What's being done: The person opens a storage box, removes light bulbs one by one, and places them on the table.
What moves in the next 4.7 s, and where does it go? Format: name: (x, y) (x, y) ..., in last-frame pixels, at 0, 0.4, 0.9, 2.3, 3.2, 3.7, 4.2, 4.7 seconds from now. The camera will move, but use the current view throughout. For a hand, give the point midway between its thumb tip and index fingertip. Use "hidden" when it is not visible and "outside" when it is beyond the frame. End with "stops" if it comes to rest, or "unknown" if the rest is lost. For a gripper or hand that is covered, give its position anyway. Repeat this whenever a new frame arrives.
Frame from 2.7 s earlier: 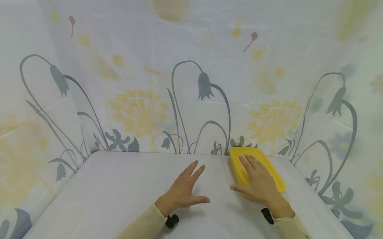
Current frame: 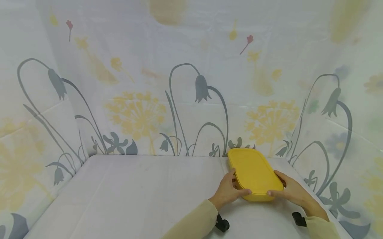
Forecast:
yellow storage box: (254, 180) (252, 179) (244, 178) (221, 177) (203, 175) (198, 175) (193, 175) (194, 175)
yellow box lid: (254, 171) (252, 171) (244, 170) (221, 169) (203, 167) (198, 167) (194, 167) (194, 167)
left hand: (244, 178) (240, 178) (232, 177) (209, 175) (191, 175) (185, 175) (181, 175) (181, 175)
right hand: (272, 179) (268, 179) (261, 178) (236, 177) (216, 175) (211, 176) (205, 176) (205, 177)

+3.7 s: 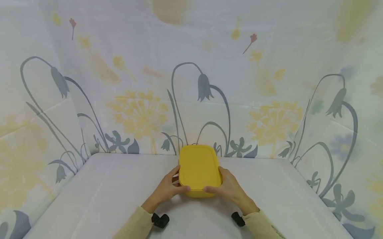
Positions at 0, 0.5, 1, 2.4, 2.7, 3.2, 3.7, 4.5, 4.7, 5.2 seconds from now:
yellow box lid: (199, 167) (195, 166) (195, 167) (195, 166) (195, 165) (195, 165) (194, 163) (181, 163) (175, 162) (161, 163)
left hand: (187, 174) (182, 174) (183, 175) (184, 174) (183, 174) (183, 173) (181, 171) (168, 170) (162, 170) (146, 173)
right hand: (212, 176) (207, 176) (206, 177) (207, 175) (208, 174) (208, 173) (207, 172) (193, 171) (188, 171) (174, 172)

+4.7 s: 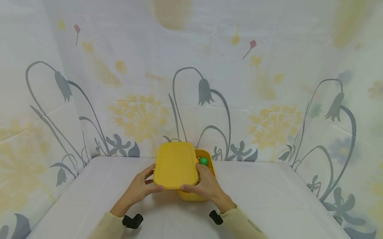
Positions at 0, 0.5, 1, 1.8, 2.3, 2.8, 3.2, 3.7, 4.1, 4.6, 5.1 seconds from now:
yellow box lid: (176, 165) (161, 166) (149, 166) (139, 169) (140, 175) (139, 177) (139, 179) stops
left hand: (163, 173) (147, 175) (134, 176) (122, 179) (123, 182) (123, 186) (123, 190) (123, 192) (124, 189) (133, 182) (155, 181)
right hand: (189, 174) (175, 175) (163, 175) (149, 181) (152, 184) (153, 188) (153, 192) (154, 192) (154, 187) (156, 179) (177, 173)

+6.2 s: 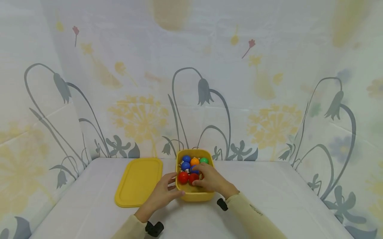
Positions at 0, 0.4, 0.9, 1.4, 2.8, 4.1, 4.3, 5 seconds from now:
red light bulb: (193, 179) (194, 179) (193, 178) (194, 178) (216, 160) (222, 167) stops
right hand: (194, 176) (193, 178) (192, 179) (193, 179) (216, 159) (221, 165) stops

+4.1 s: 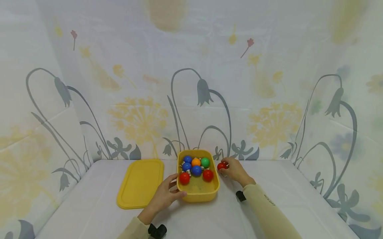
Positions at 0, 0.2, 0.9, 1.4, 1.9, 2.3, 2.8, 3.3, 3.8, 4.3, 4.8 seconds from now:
right hand: (222, 165) (222, 166) (223, 166) (224, 164) (220, 159) (210, 165) (204, 172) (204, 175) (203, 179) (199, 181) (200, 181)

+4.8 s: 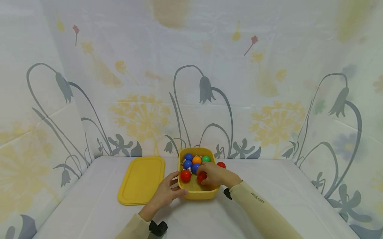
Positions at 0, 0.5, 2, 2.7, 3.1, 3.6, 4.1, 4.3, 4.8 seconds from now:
red light bulb: (202, 177) (203, 174) (231, 167) (232, 169) (232, 170) (233, 169) (234, 169) (234, 169) (235, 172)
right hand: (201, 179) (202, 177) (230, 167) (231, 170) (231, 170) (231, 169) (232, 170) (232, 169) (225, 162)

